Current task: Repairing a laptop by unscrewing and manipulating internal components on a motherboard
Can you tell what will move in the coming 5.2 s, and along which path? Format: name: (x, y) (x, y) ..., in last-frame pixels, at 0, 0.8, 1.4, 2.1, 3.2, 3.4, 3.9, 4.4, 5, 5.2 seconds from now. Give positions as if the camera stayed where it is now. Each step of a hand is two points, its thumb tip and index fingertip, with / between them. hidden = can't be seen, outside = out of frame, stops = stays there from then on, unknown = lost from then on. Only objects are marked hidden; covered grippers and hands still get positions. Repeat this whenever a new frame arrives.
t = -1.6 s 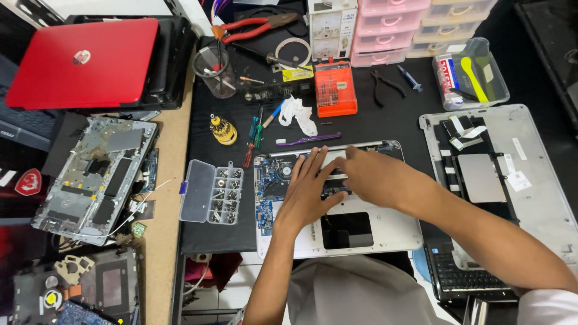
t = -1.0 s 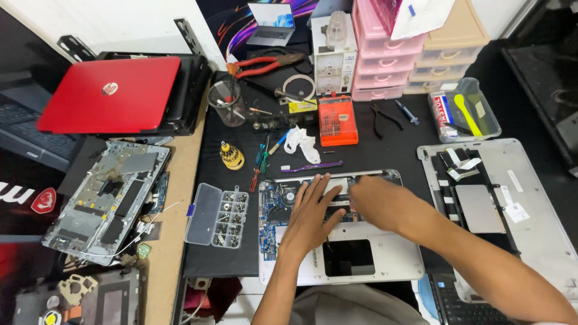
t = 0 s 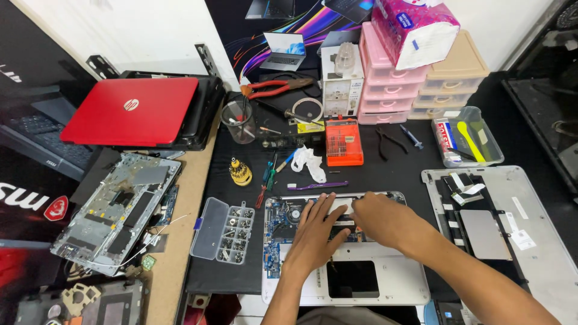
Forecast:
orange and black screwdriver: hidden (359, 220) (364, 225) (371, 243) (372, 247) (369, 247) (360, 246) (366, 235) (359, 216) (351, 218)
left hand: (347, 230)/(346, 207) (348, 231)/(345, 208) (347, 230)/(343, 206) (343, 232)/(342, 210) (344, 235)/(347, 235) (341, 234)/(345, 234) (234, 252)/(233, 249) (236, 240)/(237, 235) (324, 234)/(324, 221) (324, 233)/(324, 222)
right hand: (372, 217)/(372, 227) (360, 219)/(364, 219) (366, 227)/(363, 225) (366, 245)/(368, 237) (371, 248)/(367, 244) (373, 245)/(364, 248) (363, 247)/(357, 245) (368, 238)/(368, 233) (361, 212)/(358, 213) (351, 215)/(351, 214)

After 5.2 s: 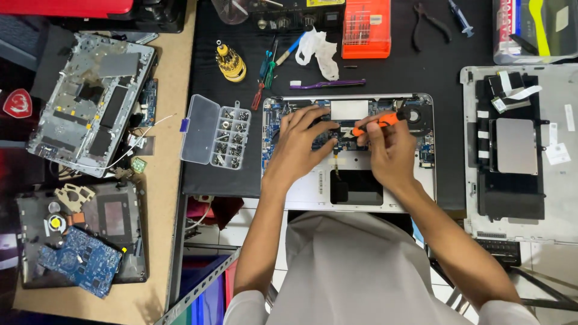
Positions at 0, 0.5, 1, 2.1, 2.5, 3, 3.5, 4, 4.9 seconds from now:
orange and black screwdriver: (371, 125) (367, 128) (362, 127) hidden hidden hidden (340, 139) hidden hidden
right hand: (372, 122)/(372, 121) (366, 124)/(367, 123) (353, 127)/(362, 123) (339, 126)/(347, 126) (340, 132)/(347, 135) (339, 133)/(339, 138) (346, 130)/(349, 133) (345, 136)/(346, 136) (339, 137)/(336, 132)

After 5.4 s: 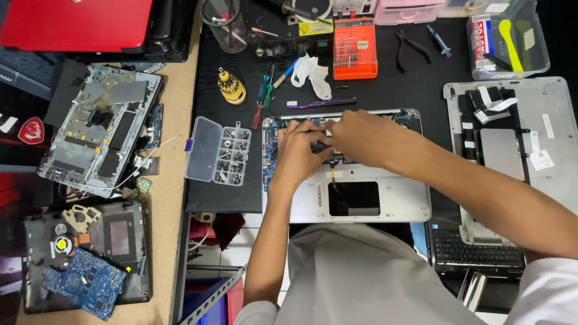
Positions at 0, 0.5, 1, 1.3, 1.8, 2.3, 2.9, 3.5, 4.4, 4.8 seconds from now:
orange and black screwdriver: hidden hidden (342, 150) (341, 150) (340, 150) (339, 151) (378, 144) (375, 156) (381, 152) (415, 130)
left hand: (334, 152)/(330, 146) (335, 151)/(330, 144) (334, 151)/(331, 143) (334, 151)/(327, 144) (333, 151)/(330, 144) (333, 151)/(330, 144) (330, 149)/(333, 136) (336, 141)/(337, 138) (224, 159)/(227, 154) (339, 150)/(339, 138)
right hand: (338, 146)/(328, 129) (341, 141)/(345, 142) (356, 144)/(357, 146) (336, 148)/(338, 147) (337, 142)/(349, 141) (349, 142)/(354, 145) (374, 147)/(375, 139) (377, 155)/(373, 152) (384, 151)/(381, 150) (413, 130)/(416, 129)

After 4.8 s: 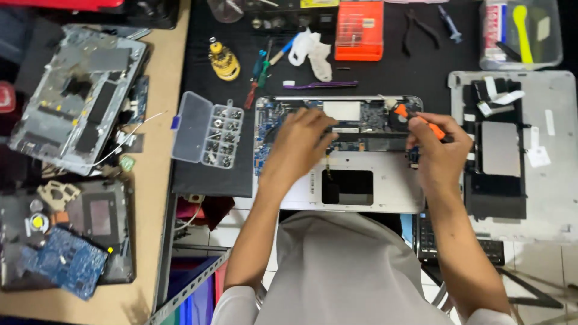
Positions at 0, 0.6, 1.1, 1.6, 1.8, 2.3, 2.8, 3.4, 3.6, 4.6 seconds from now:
orange and black screwdriver: (415, 118) (403, 122) (393, 124) (388, 120) (380, 114) (365, 116) (362, 118) hidden hidden (362, 123)
left hand: (334, 135)/(335, 122) (352, 138)/(350, 126) stops
right hand: (413, 118)/(415, 118) (405, 118)/(404, 118) (396, 120)/(394, 121) (383, 118)/(385, 126) (370, 118)/(379, 106) (362, 97)/(378, 96) (366, 114)/(354, 113) (364, 123)/(364, 119) (359, 116)/(372, 114) (373, 121)/(367, 118)

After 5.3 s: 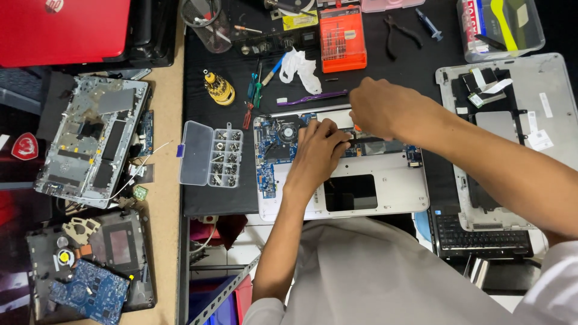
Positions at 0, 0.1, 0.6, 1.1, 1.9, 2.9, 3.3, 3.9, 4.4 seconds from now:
right hand: (355, 117)/(373, 125) (355, 118)/(364, 119) (352, 120)/(359, 121) (348, 124)/(357, 124) (338, 131)/(349, 118) (348, 124)/(359, 120) (351, 127)/(360, 125) (362, 119)/(367, 122) (356, 120)/(361, 118)

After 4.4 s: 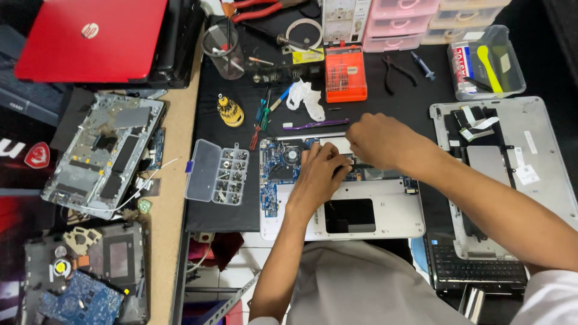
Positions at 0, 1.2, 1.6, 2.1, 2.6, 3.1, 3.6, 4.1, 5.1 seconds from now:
orange and black screwdriver: hidden (380, 166) (381, 169) (375, 182) (377, 189) (379, 189) (373, 187) (347, 198) (403, 158)
left hand: (349, 171)/(346, 168) (348, 167)/(344, 147) (355, 166)/(355, 151) (355, 163)/(360, 152) (350, 178)/(356, 175) (347, 176)/(361, 177) (342, 170)/(353, 170) (231, 191)/(231, 192) (326, 169)/(324, 169)
right hand: (356, 148)/(361, 146) (378, 166)/(377, 160) (387, 166)/(381, 163) (389, 169)/(371, 178) (385, 174)/(369, 188) (389, 177)/(370, 192) (383, 179)/(366, 195) (355, 188)/(338, 205) (402, 161)/(408, 156)

